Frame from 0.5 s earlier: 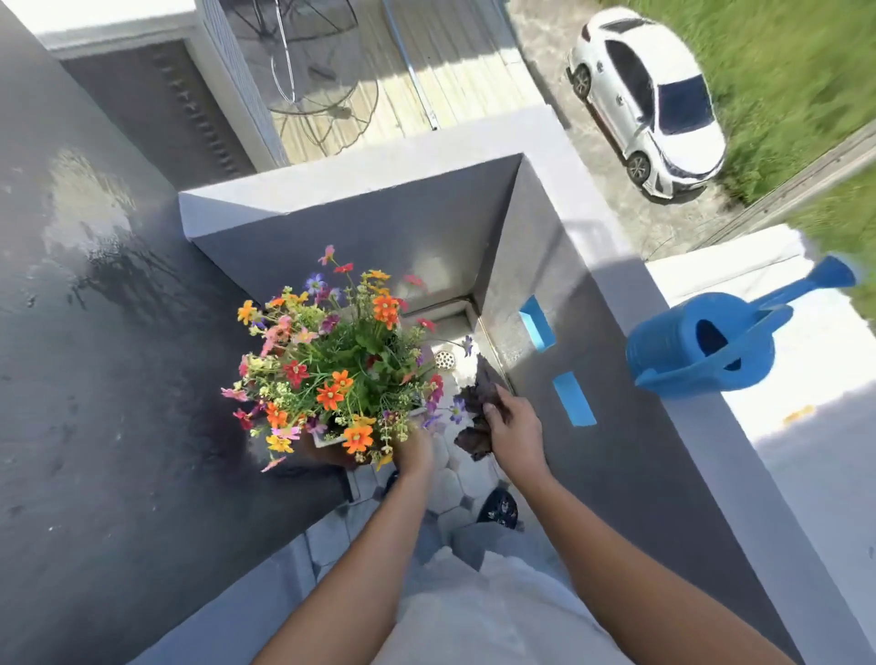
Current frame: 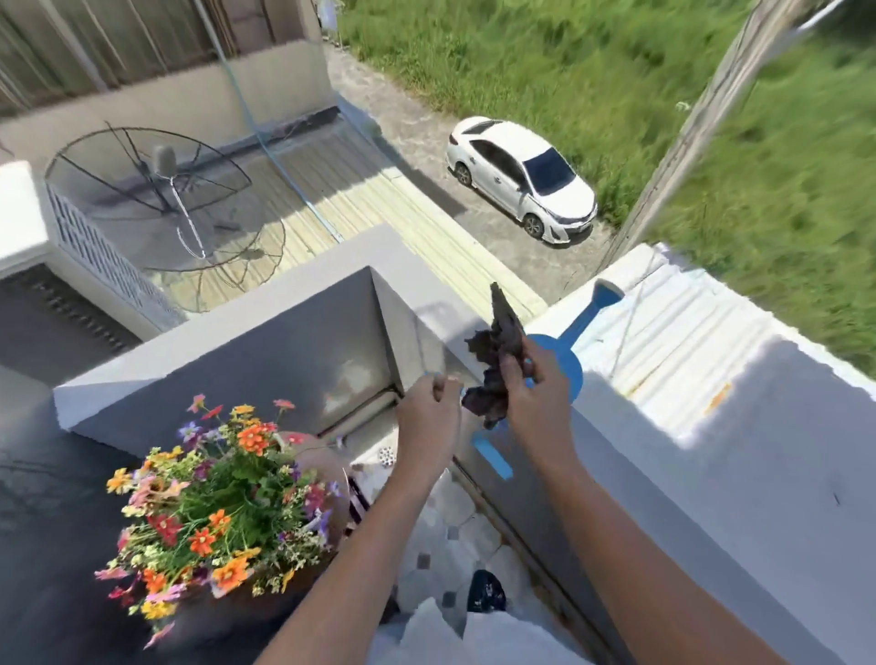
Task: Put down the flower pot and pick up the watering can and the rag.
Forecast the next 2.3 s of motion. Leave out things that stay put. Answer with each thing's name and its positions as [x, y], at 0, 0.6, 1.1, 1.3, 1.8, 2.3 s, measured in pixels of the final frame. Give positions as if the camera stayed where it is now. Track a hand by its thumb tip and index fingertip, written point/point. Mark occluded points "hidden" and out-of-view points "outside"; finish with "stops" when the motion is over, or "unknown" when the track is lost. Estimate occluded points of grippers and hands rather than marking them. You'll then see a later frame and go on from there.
blue watering can: [558, 367] [527, 382] [438, 396] [399, 429] [402, 480] [408, 490]
dark brown rag: [495, 359] [638, 360] [527, 371] [464, 407] [445, 484] [430, 483]
left hand: [453, 379]/[459, 404] [574, 348]/[552, 375] [449, 358]/[464, 386] [412, 394]/[427, 414] [407, 475]/[414, 484] [416, 490]/[420, 494]
right hand: [508, 357]/[501, 339] [652, 349]/[639, 331] [534, 362]/[520, 350] [475, 401]/[462, 394] [443, 462]/[441, 468] [431, 475]/[428, 475]

